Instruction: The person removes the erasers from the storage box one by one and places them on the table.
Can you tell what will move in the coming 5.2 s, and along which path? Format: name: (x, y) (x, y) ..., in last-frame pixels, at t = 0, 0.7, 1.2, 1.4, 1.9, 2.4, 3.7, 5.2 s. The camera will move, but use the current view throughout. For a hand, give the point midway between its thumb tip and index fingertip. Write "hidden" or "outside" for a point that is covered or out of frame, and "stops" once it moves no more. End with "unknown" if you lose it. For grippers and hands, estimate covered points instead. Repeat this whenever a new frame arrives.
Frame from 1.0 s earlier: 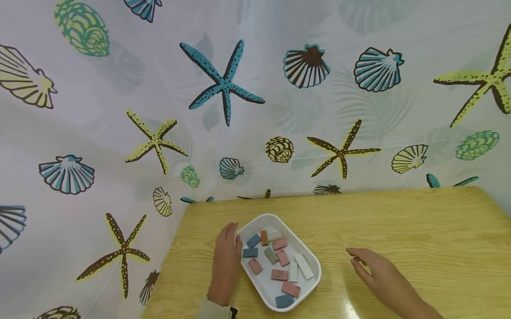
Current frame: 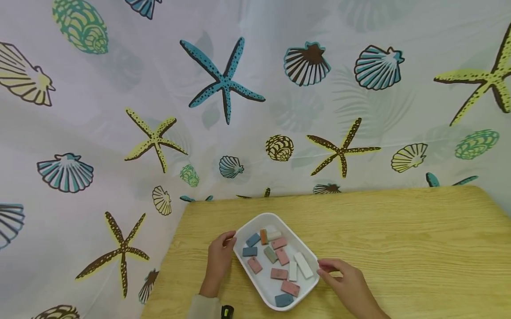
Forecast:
white plastic storage box: (277, 261) (278, 261) (288, 261) (294, 262) (301, 264) (311, 269) (319, 261) (325, 252)
left hand: (238, 231) (239, 231) (245, 239) (249, 242) (256, 245) (264, 249) (275, 256) (276, 248)
right hand: (316, 261) (317, 257) (328, 250) (334, 248) (343, 251) (356, 259) (363, 261) (370, 252)

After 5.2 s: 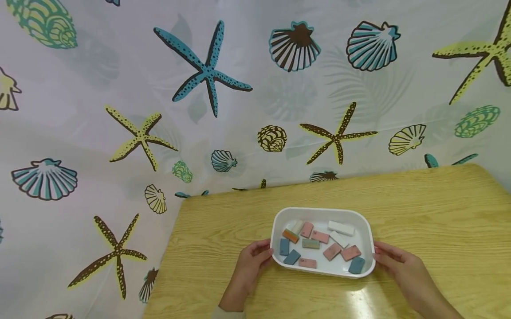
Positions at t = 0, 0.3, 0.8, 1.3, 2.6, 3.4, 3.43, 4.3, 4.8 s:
white plastic storage box: (323, 243) (323, 238) (323, 226) (323, 215) stops
pink eraser: (350, 253) (350, 253) (350, 253) (350, 253) (350, 253) hidden hidden (340, 227) (335, 220)
left hand: (273, 241) (274, 237) (275, 229) (277, 218) stops
right hand: (367, 242) (365, 234) (365, 219) (363, 208) (348, 210) (341, 220) (340, 220) (337, 218) (333, 216)

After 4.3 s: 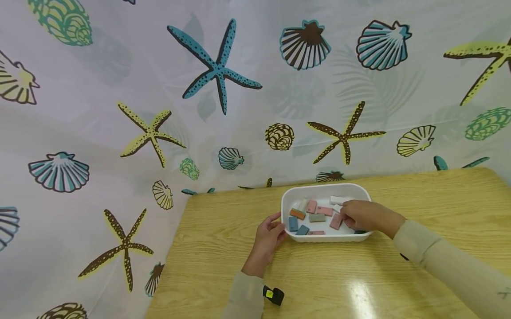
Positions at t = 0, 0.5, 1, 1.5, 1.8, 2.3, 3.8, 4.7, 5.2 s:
pink eraser: (350, 222) (345, 215) (341, 210) (341, 207) (343, 207) (350, 222) (394, 273) stops
right hand: (343, 218) (339, 215) (337, 208) (338, 202) (341, 200) (345, 214) (386, 259) (384, 251) (379, 206)

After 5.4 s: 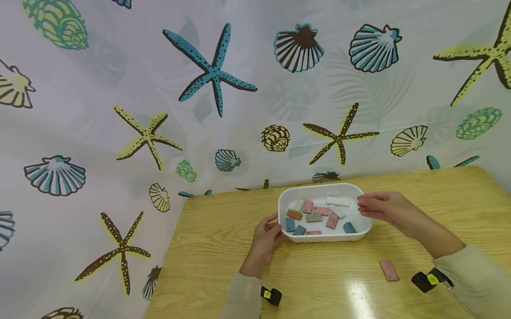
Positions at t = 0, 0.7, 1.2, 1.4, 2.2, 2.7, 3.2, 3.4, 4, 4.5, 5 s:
white eraser: (338, 211) (338, 211) (338, 211) (336, 210) (332, 207) (331, 205) (328, 200) (330, 196) (335, 203) (352, 219) (362, 235)
right hand: (357, 198) (331, 197) (336, 205) (336, 206) (332, 206) (329, 206) (326, 198) (327, 193) (332, 200) (350, 214) (358, 227)

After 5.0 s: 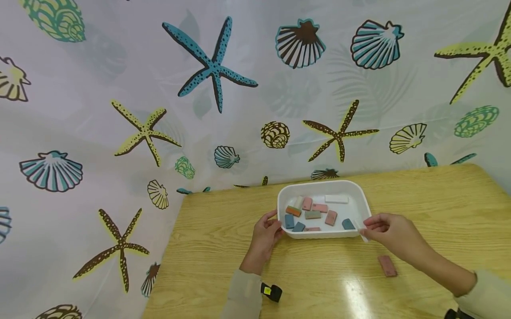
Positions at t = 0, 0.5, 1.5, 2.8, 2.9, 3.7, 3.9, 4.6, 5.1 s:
white eraser: (362, 232) (365, 252) (370, 259) stops
right hand: (357, 225) (361, 251) (366, 259) (349, 212) (347, 212) (343, 215) stops

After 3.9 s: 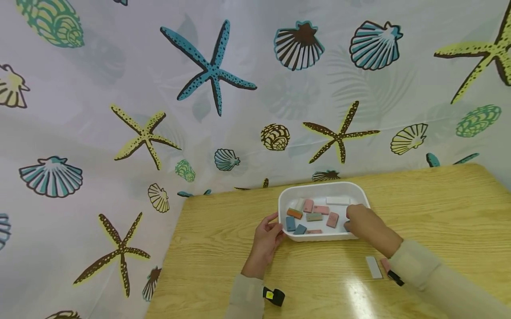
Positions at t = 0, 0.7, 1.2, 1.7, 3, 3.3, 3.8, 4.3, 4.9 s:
blue eraser: (347, 227) (345, 227) (344, 226) (342, 220) (360, 196) (348, 213) (354, 237) (366, 262) (361, 268)
right hand: (346, 220) (345, 220) (343, 221) (337, 219) (356, 190) (342, 205) (348, 229) (360, 252) (356, 259)

